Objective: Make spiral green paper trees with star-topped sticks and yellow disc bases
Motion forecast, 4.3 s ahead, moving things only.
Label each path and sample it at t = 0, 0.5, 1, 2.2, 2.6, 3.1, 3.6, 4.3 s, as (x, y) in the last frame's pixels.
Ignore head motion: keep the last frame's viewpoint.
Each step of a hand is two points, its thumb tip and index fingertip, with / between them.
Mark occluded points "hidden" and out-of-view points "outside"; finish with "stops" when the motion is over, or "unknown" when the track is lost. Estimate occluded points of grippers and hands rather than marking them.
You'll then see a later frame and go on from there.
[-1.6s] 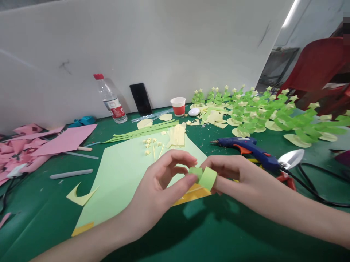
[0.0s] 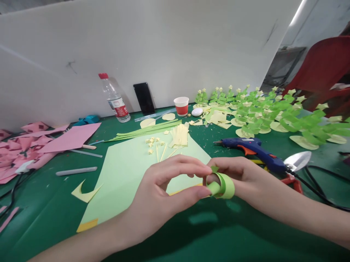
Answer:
curled green paper strip: (221, 185) (219, 180) (219, 180) (200, 169) (211, 177) (186, 143) (179, 151) (208, 176)
left hand: (210, 192)/(219, 181) (204, 186)/(207, 189) (205, 190)/(212, 191) (200, 169)/(193, 188) (206, 178)/(196, 198) (154, 136)/(149, 159) (172, 146)/(169, 169) (203, 168)/(190, 199)
right hand: (200, 186)/(211, 193) (206, 175)/(207, 189) (206, 179)/(207, 193) (214, 161)/(206, 150) (213, 172)/(208, 179) (222, 152)/(214, 155) (237, 153)/(234, 142) (220, 167)/(213, 177)

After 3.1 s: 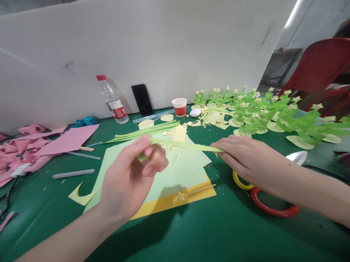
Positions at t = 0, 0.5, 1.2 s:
curled green paper strip: (183, 145) (176, 153) (204, 178)
left hand: (151, 138)/(146, 162) (168, 148)/(165, 171) (200, 169)/(186, 201)
right hand: (219, 153)/(212, 156) (233, 154)/(231, 143) (216, 168)/(210, 178)

